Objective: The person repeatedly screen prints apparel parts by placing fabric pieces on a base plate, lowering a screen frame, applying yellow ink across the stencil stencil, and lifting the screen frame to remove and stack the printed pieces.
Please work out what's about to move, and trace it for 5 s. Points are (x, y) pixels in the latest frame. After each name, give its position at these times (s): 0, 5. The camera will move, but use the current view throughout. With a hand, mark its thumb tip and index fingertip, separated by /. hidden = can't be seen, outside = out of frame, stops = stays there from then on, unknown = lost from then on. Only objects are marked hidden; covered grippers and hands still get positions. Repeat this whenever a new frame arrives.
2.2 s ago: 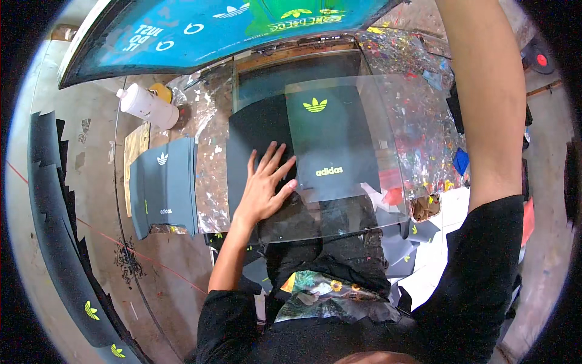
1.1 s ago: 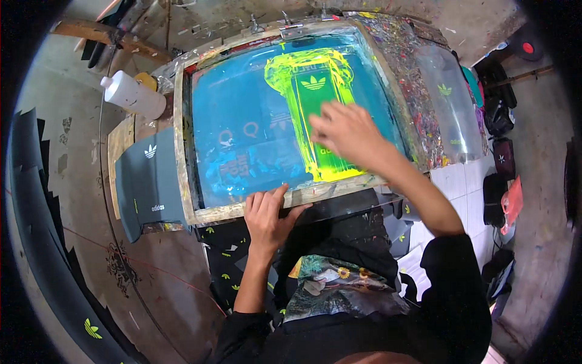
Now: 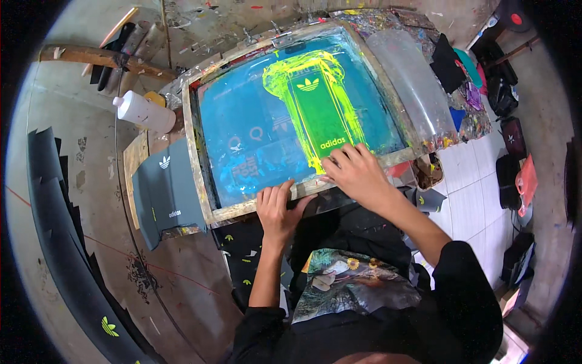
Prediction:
gray fabric panel with adidas logo: (168, 193) (252, 176)
left hand: (311, 197)/(292, 181) (207, 215)/(206, 214)

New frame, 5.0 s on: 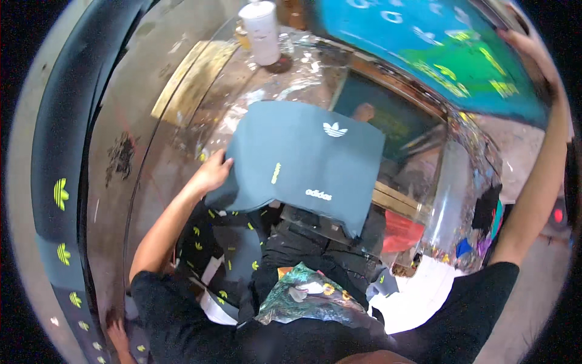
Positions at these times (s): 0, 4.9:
gray fabric panel with adidas logo: (300, 164) (359, 167)
left hand: (230, 158)/(228, 156) (304, 134)/(294, 136)

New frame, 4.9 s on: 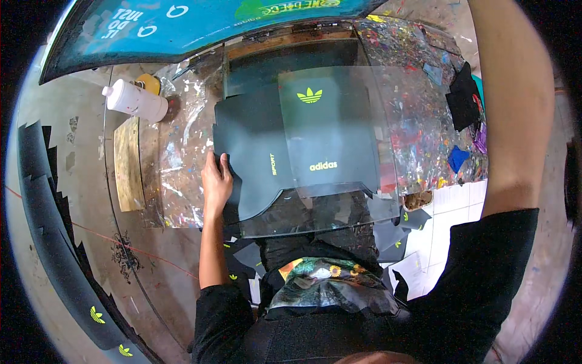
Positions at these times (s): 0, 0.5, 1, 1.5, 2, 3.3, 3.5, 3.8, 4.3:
wooden screen printing frame with blue mesh: hidden hidden (223, 3) outside (287, 108) (289, 123) stops
clear plastic alignment sheet: (341, 130) (341, 130) (341, 130) (403, 110) (426, 113) stops
wooden squeegee: hidden hidden hidden hidden (327, 160) (315, 173) (308, 181) (312, 185) (312, 187)
left hand: (223, 154)/(218, 161) (223, 154)/(219, 156) (285, 153)/(283, 137) (425, 114)/(402, 87) (277, 201)/(227, 159) (291, 179)/(272, 153) (379, 61)/(355, 29) (432, 51)/(399, 11) (432, 29)/outside

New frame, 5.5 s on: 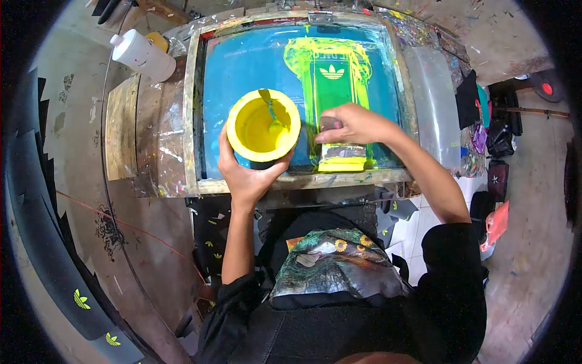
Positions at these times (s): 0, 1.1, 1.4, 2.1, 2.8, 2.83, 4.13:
wooden squeegee: (342, 148) (213, 95) (221, 90) (238, 77) (217, 83) (218, 83) (219, 91)
blue plastic spoon: (271, 111) (273, 116) (276, 129) (285, 82) (284, 127) (286, 126) (295, 99)
left hand: (288, 151)/(242, 116) (178, 63)/(203, 57) (191, 58)/(212, 53) (218, 44)/(231, 43) (184, 56)/(198, 48) (184, 57)/(198, 48) (182, 61)/(200, 51)
right hand: (316, 144)/(334, 134) (267, 105)/(272, 98) (278, 131)/(279, 125) (299, 49)/(312, 51) (291, 166)/(300, 152) (295, 161)/(302, 148) (314, 84)/(315, 83)

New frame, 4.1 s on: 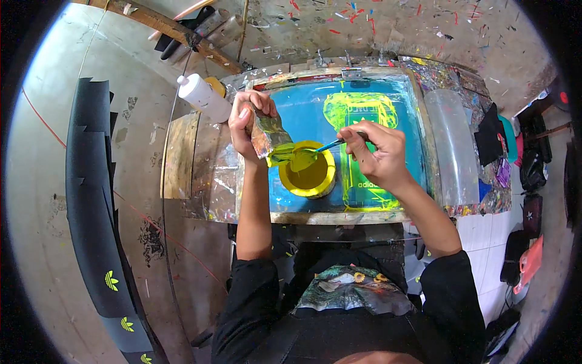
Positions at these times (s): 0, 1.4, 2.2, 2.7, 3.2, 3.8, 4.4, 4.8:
wooden squeegee: (270, 138) (272, 125) (252, 139) (280, 151) (382, 198) hidden hidden hidden
yellow ink cup: (307, 170) (307, 170) (307, 170) (307, 170) (307, 170) (316, 179) (323, 182) (325, 179)
blue plastic spoon: (326, 147) (319, 127) (307, 162) (303, 165) (298, 168) (316, 171) (334, 173) (336, 177)
left hand: (244, 113)/(257, 106) (251, 102)/(258, 97) (222, 115)/(229, 110) (261, 140)/(263, 112) (321, 206)/(271, 160) (337, 195)/(293, 155) (336, 194)/(297, 157) (334, 188)/(297, 155)
right hand: (339, 136)/(341, 135) (336, 89)/(333, 106) (302, 163)/(306, 159) (316, 134)/(300, 96) (400, 207)/(396, 189) (315, 189)/(299, 169) (344, 196)/(336, 182) (344, 189)/(344, 184)

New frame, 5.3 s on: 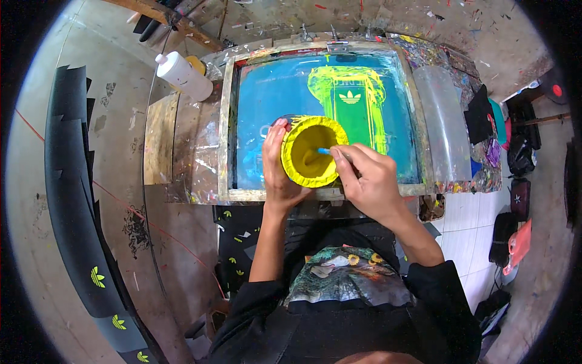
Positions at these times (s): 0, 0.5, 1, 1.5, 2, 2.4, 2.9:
blue plastic spoon: (324, 151) (322, 157) (329, 149) (329, 145) (329, 152) (329, 153) (333, 139)
left hand: (324, 164)/(283, 127) (327, 164)/(285, 126) (328, 162)/(288, 124) (329, 161)/(290, 123) stops
right hand: (334, 160)/(332, 155) (336, 156)/(334, 150) (340, 151)/(338, 148) (341, 150)/(341, 149) (343, 148)/(342, 146) (344, 148)/(343, 147) (347, 145)/(345, 146)

